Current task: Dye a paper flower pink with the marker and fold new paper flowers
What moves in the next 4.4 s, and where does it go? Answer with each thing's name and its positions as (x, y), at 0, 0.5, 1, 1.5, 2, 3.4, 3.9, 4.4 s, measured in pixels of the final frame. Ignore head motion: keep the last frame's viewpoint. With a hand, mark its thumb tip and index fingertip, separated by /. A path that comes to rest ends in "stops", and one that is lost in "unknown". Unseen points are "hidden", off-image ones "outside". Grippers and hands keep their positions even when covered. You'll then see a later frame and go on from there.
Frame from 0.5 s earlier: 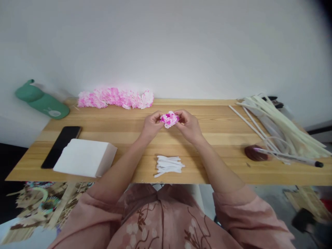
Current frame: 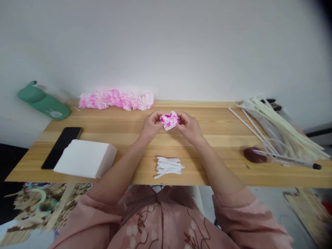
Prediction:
pink-dyed white paper flower: (170, 120) (172, 117) (171, 116) (171, 117) (169, 108) (152, 101) (152, 102) hidden
left hand: (168, 122)/(165, 117) (170, 123)/(168, 111) (171, 123)/(168, 110) (167, 122)/(168, 114) (165, 115)/(165, 104) (144, 111)/(145, 101) unknown
right hand: (172, 123)/(170, 116) (175, 120)/(173, 113) (174, 121)/(173, 112) (174, 122)/(171, 113) (171, 112)/(170, 106) (156, 103)/(154, 99) (160, 103)/(155, 97) unknown

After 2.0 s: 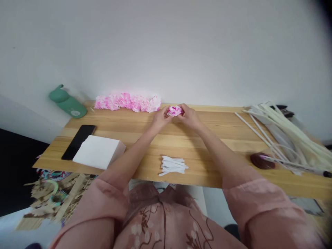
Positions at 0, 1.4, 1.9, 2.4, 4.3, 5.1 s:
pink-dyed white paper flower: (175, 111) (159, 105) (159, 105) hidden hidden (159, 104)
left hand: (171, 117)/(171, 107) (152, 113)/(153, 104) unknown
right hand: (177, 115)/(176, 110) (163, 106)/(161, 103) (166, 107)/(162, 101) unknown

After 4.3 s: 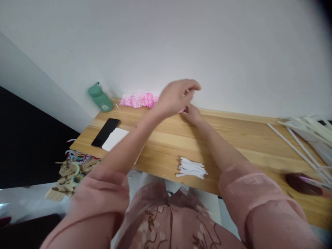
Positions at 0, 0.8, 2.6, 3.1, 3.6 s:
left hand: (185, 89)/(191, 87) (140, 98)/(142, 95) (152, 109)/(155, 109) unknown

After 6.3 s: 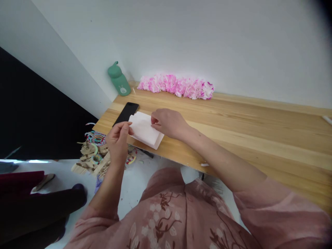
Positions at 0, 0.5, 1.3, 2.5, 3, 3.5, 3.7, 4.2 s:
white tissue sheet: (145, 125) (148, 118) (174, 108) hidden (265, 112) (211, 124) (199, 124) (217, 117)
white tissue sheet: hidden hidden (165, 124) hidden (260, 130) (203, 138) (194, 141) (187, 134)
left hand: (126, 124)/(131, 124) (135, 123)/(140, 123) (166, 133)/(162, 117) unknown
right hand: (155, 124)/(155, 124) (159, 117)/(156, 108) (182, 105)/(180, 98) unknown

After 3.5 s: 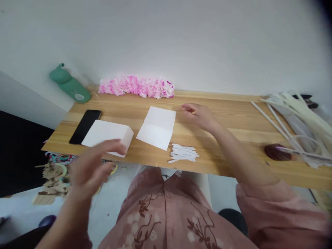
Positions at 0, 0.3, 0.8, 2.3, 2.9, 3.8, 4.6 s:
white tissue sheet: (159, 123) (158, 123) (171, 115) (190, 108) (191, 108) (192, 106) (188, 112)
white tissue sheet: (153, 138) (156, 140) (153, 134) (167, 133) stops
left hand: (107, 157)/(117, 144) (163, 143)/(168, 138) (171, 134)/(171, 130) unknown
right hand: (185, 112)/(182, 107) (170, 117)/(172, 115) (184, 111)/(182, 109) (201, 104)/(199, 108) (205, 102)/(203, 98) (207, 101)/(208, 103) (199, 108)/(197, 105)

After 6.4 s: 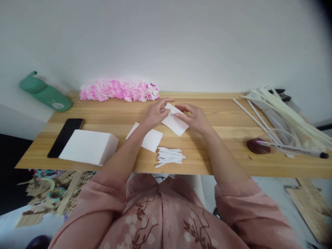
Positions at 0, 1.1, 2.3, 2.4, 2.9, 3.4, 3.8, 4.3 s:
white tissue sheet: (175, 120) (171, 109) (175, 113) (176, 114) (175, 109) (169, 104) (170, 107) (172, 110)
left hand: (169, 110)/(172, 100) (168, 103)/(167, 105) (173, 106)/(169, 111) (175, 108)/(169, 114) (172, 103)/(170, 104) (167, 99)/(165, 97) (169, 101)/(167, 99) (171, 103)/(170, 104)
right hand: (176, 114)/(175, 109) (180, 106)/(180, 110) (186, 103)/(191, 89) (187, 103)/(190, 89) (204, 96)/(196, 92) (180, 106)/(177, 111) (180, 106)/(181, 114) (182, 106)/(181, 113)

